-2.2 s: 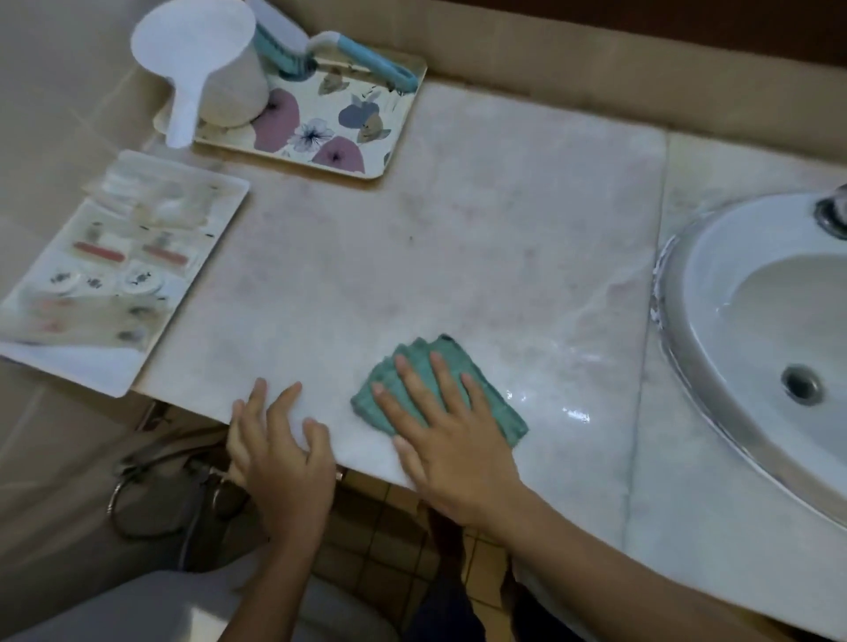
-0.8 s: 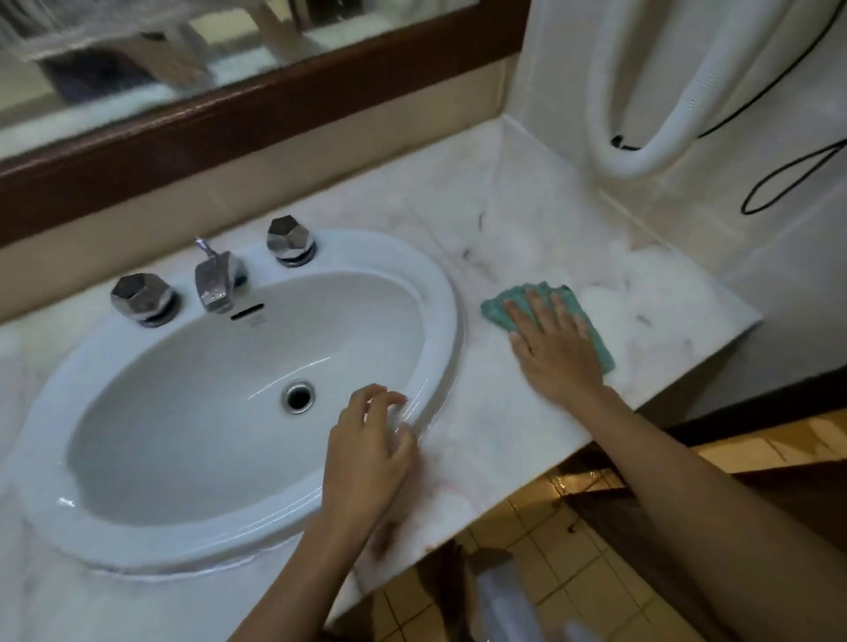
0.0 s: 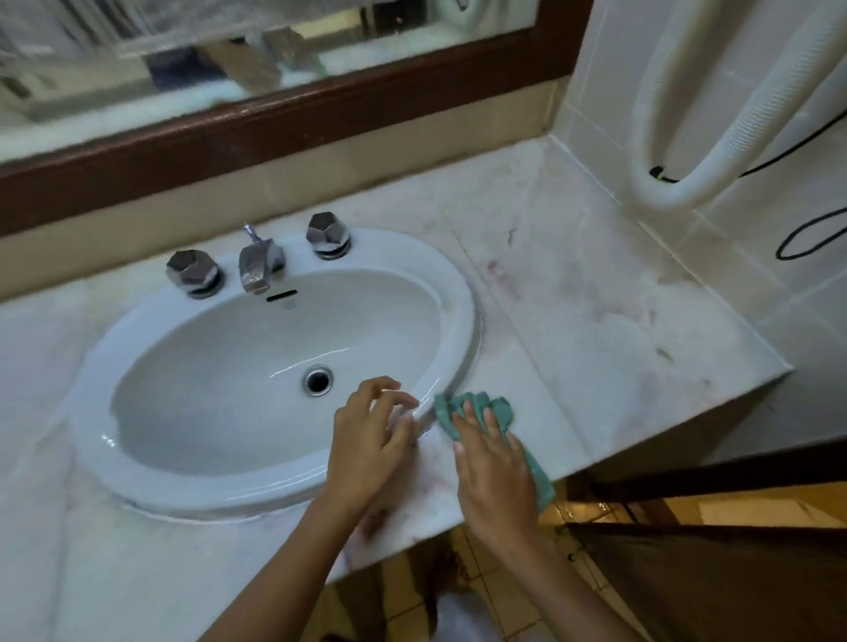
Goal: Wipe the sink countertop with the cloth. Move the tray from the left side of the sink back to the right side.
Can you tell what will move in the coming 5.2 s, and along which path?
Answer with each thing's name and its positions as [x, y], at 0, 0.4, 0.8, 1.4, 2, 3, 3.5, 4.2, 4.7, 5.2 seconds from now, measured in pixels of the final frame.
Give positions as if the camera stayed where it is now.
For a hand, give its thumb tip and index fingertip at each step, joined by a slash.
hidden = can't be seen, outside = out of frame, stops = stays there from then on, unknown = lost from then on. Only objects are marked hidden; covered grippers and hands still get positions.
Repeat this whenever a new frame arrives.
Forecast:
green cleaning cloth: [492, 439] [265, 550] outside outside outside outside stops
white tray of toiletries: outside outside outside outside outside outside outside outside [145, 623] [402, 515]
left hand: [406, 413]/[416, 405] [182, 634]/[206, 601] outside outside outside outside outside outside outside [248, 495]/[265, 468]
right hand: [458, 441]/[454, 411] [244, 541]/[207, 520] outside outside outside outside outside outside outside [533, 560]/[523, 570]

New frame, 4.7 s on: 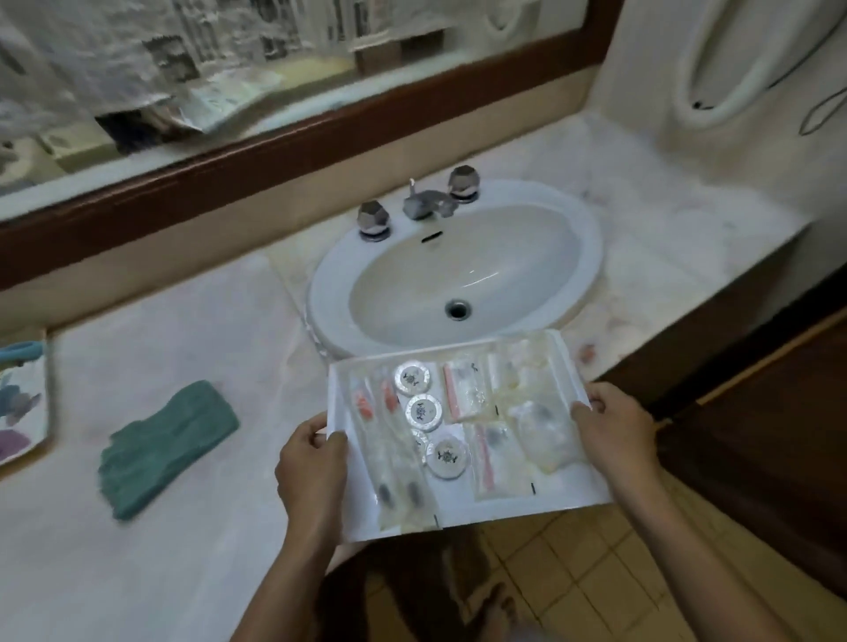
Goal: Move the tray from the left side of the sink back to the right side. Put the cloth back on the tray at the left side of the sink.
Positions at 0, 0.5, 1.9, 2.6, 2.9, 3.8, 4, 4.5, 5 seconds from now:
green cleaning cloth: [165, 446] [165, 446] [165, 446] [165, 446] [165, 446] [166, 439] [171, 445] [168, 447] [10, 428]
white tray of toiletries: [463, 433] [617, 332] [538, 160] [530, 158] [530, 158] hidden hidden hidden hidden
left hand: [336, 441]/[340, 412] [535, 310]/[534, 297] [523, 136]/[504, 154] [525, 205]/[530, 186] [460, 348]/[461, 327] outside [42, 621]/[9, 601] outside outside
right hand: [576, 403]/[571, 407] [731, 312]/[721, 327] [584, 125]/[588, 122] [560, 184]/[545, 169] [497, 284]/[474, 271] [190, 463]/[178, 450] [145, 466]/[133, 405] [125, 456]/[116, 441] outside

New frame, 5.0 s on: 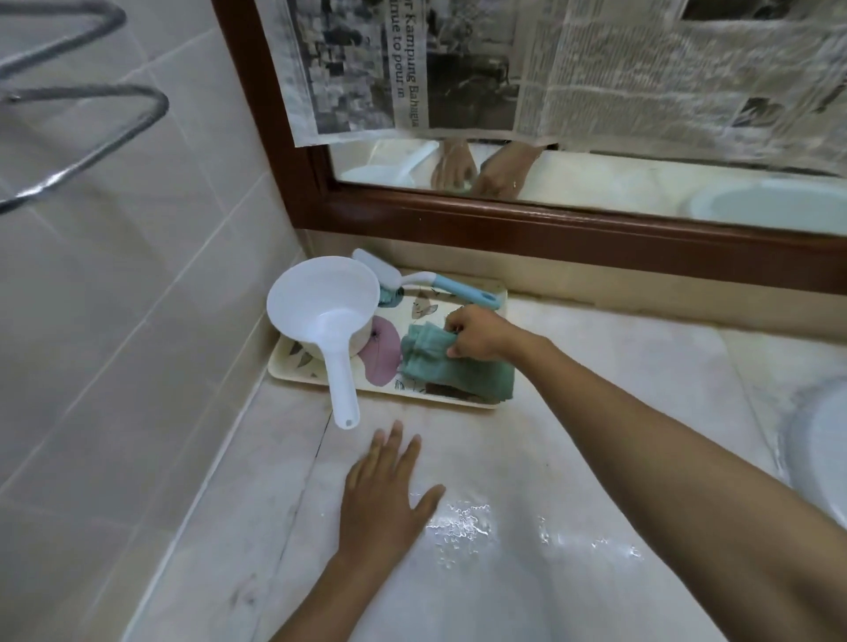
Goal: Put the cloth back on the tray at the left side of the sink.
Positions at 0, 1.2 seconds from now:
right hand: [445, 351]/[441, 339] [465, 391]/[472, 365]

